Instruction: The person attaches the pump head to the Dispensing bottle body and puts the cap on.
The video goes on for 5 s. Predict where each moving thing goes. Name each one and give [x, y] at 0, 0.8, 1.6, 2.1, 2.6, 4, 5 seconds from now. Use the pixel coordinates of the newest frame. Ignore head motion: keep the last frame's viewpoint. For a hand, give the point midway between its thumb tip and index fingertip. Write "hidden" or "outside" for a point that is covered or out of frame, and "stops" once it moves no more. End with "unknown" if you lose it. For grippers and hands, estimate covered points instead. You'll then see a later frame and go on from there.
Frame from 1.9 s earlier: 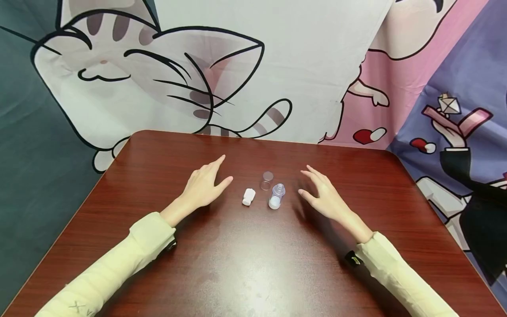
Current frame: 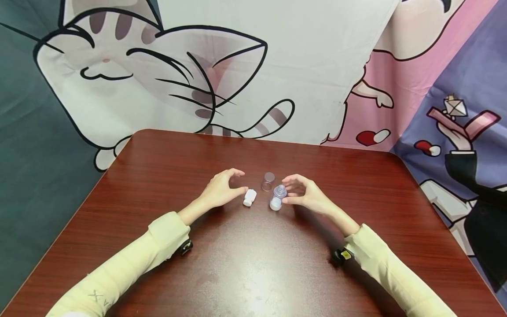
white pump head: [250, 197] [250, 197] [250, 197] [251, 196] [251, 195] [251, 194] [257, 190]
left hand: [245, 181] [249, 189] [251, 192] [252, 194] [252, 196] [252, 195] [258, 190]

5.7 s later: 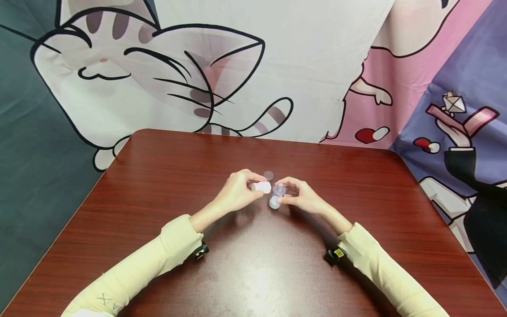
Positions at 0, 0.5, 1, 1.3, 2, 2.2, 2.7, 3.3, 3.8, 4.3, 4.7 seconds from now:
white pump head: [262, 187] [266, 187] [269, 186] [271, 184] [274, 182] [275, 181] [278, 180] stops
left hand: [263, 187] [266, 187] [270, 186] [272, 183] [274, 180] [277, 180] [279, 178] [282, 180] stops

